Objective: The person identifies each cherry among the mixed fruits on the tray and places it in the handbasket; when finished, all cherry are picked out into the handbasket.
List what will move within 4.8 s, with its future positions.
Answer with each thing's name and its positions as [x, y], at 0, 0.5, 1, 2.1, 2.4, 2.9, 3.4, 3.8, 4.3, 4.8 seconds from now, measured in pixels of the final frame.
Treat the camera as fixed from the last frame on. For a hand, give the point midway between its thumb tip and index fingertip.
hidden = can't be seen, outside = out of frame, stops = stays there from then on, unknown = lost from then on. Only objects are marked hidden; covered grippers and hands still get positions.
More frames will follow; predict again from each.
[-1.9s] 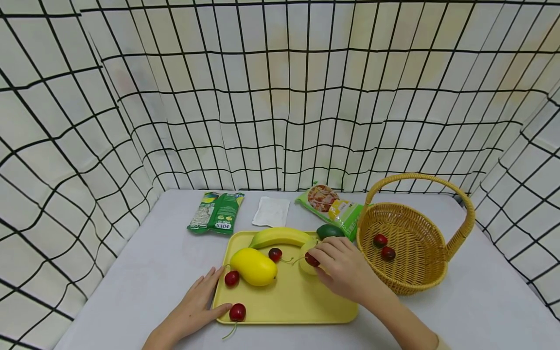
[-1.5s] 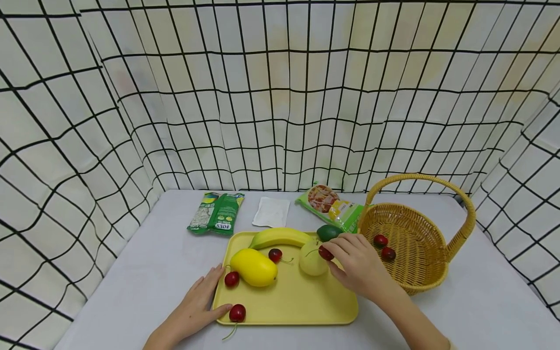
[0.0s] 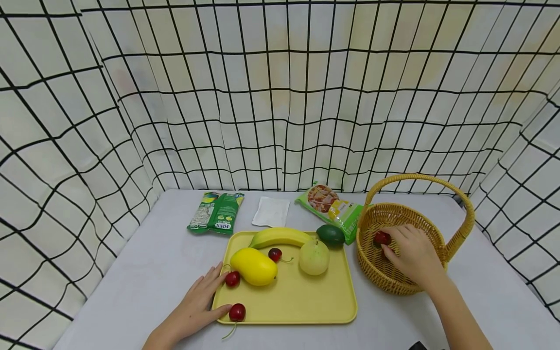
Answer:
dark red cherry: [384, 238] [394, 238] [398, 239] [395, 243] [395, 244] [395, 244] [395, 245] stops
right hand: [371, 238] [380, 239] [385, 238] [381, 242] [383, 245] [383, 244] [385, 245] [388, 246] [384, 243] [380, 242]

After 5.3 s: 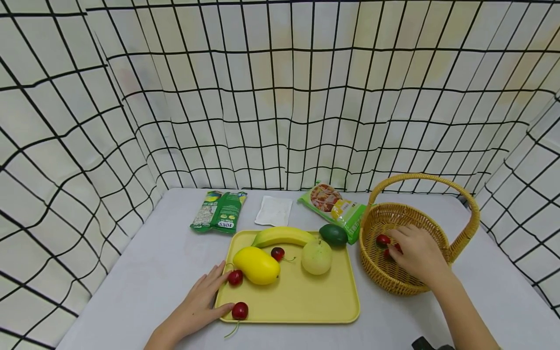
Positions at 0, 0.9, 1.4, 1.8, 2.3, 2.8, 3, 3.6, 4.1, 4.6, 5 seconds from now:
right hand: [375, 241] [354, 238] [333, 242] [316, 246] [298, 247] [282, 250] [276, 249] [269, 246] [265, 249] stops

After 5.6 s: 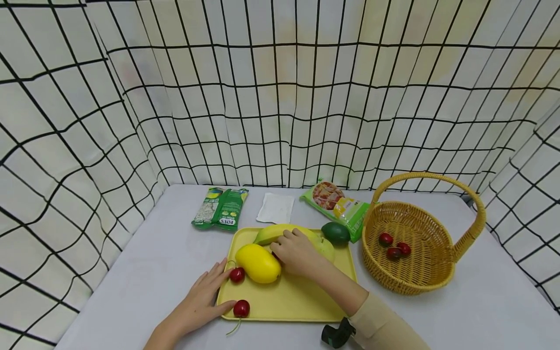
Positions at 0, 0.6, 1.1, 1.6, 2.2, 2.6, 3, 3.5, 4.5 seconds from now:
dark red cherry: [277, 252] [277, 250] [280, 248] [284, 245] [299, 233] [312, 231] [328, 229] [351, 227] [379, 232]
right hand: [266, 251] [266, 250] [269, 248] [274, 245] [288, 234] [300, 232] [316, 229] [337, 227] [365, 232]

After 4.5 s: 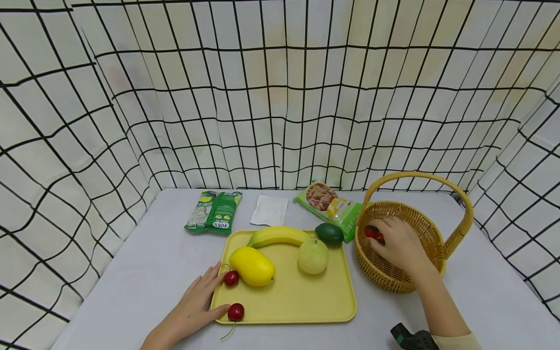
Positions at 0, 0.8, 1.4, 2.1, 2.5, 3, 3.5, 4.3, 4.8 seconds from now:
dark red cherry: [372, 231] [391, 234] [400, 239] [398, 246] [399, 250] [397, 252] stops
right hand: [358, 231] [378, 233] [386, 237] [385, 246] [385, 250] [383, 252] stops

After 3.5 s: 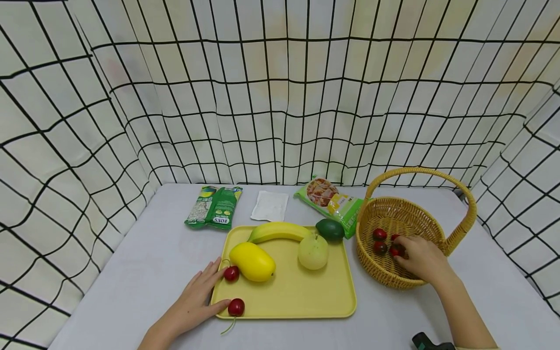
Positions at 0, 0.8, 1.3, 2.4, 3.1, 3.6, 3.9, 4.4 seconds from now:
right hand: [383, 251] [381, 250] [381, 247] [385, 243] [377, 241] [365, 239] [357, 238] [343, 240]

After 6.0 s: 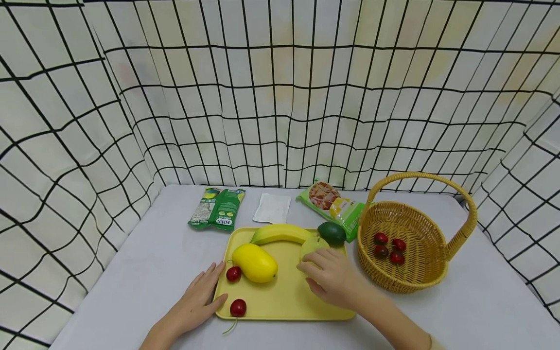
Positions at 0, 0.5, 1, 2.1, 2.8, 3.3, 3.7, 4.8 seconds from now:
right hand: [292, 272] [273, 287] [255, 300] [229, 313] stops

